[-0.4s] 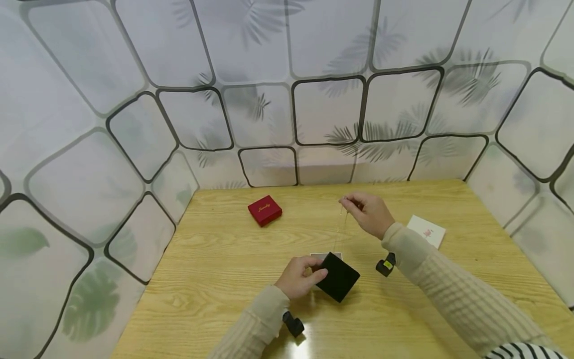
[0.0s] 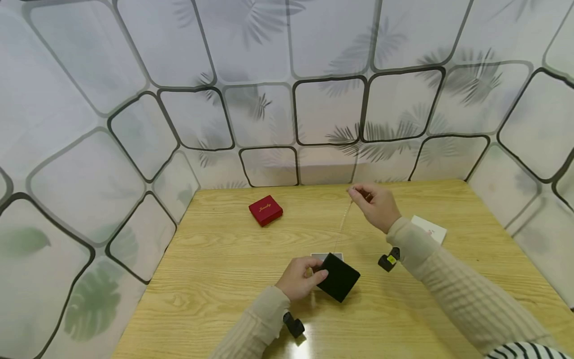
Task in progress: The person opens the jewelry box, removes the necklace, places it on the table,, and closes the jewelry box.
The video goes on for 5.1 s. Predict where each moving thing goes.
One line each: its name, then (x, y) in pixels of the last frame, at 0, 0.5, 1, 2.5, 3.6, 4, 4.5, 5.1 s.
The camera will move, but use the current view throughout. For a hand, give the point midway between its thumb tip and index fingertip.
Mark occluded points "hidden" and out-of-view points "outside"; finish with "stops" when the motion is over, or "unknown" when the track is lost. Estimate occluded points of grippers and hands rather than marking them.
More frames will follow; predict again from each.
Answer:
thin silver necklace: (344, 219) (361, 209) (355, 209) (362, 195) (367, 178) (371, 184) (371, 223) (373, 232)
black foam insert: (337, 277) (334, 276) (334, 275) (331, 269) stops
left hand: (328, 272) (327, 264) (326, 263) (321, 254) (321, 260) (322, 264) stops
right hand: (348, 192) (358, 178) (363, 175) (365, 165) (374, 149) (376, 165) (379, 200) (383, 233)

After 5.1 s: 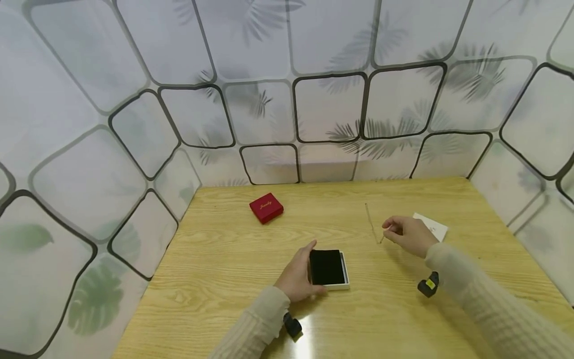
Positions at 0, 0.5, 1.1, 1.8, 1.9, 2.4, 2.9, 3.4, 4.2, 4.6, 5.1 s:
right hand: (383, 231) (383, 256) (383, 268) (383, 245) (378, 246) (351, 263) (346, 271) (343, 273) stops

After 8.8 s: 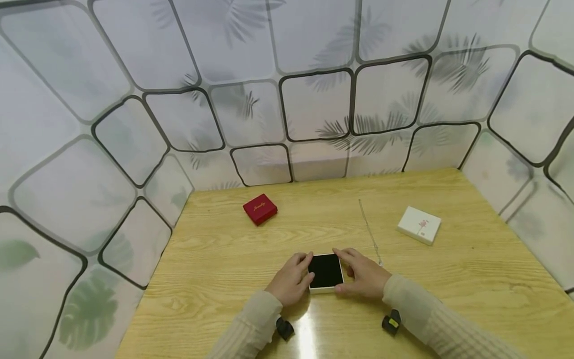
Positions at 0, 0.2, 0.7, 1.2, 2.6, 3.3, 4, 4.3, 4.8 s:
white box lid with pink print: (419, 224) (419, 224) (419, 224) (419, 224) (419, 224) (419, 224) (414, 223) (413, 223) (406, 220)
right hand: (333, 268) (333, 268) (333, 269) (334, 268) (385, 224) (419, 222) (420, 226) (419, 224) (410, 221)

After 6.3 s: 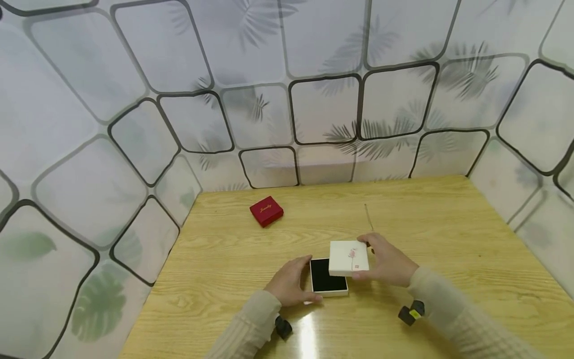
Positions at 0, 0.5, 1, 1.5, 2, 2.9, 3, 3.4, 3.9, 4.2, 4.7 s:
white jewelry box base: (329, 284) (329, 284) (324, 283) (319, 281) (314, 280) hidden hidden hidden hidden hidden hidden
white box lid with pink print: (349, 257) (335, 275) (332, 275) (331, 275) (333, 274) (330, 276) (330, 276) (331, 276) (333, 274) (338, 264) (345, 244)
left hand: (317, 275) (317, 274) (316, 274) (318, 277) (318, 272) (319, 276) (319, 276) (320, 276) (321, 274) (325, 265) (331, 245)
right hand: (355, 257) (340, 272) (336, 272) (334, 270) (336, 270) (333, 272) (334, 273) (335, 275) (343, 271) (348, 261) (355, 242)

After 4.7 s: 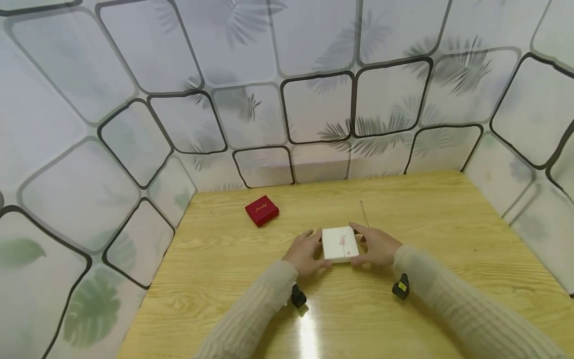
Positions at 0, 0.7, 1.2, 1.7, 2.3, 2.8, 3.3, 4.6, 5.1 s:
white box lid with pink print: (340, 243) (346, 225) (346, 219) stops
left hand: (326, 245) (332, 226) (334, 219) (336, 220) (333, 221) (308, 223) (279, 209) (252, 215) (252, 218)
right hand: (349, 241) (356, 224) (355, 217) (355, 218) (356, 218) (354, 214) (349, 214) (316, 246) (301, 248)

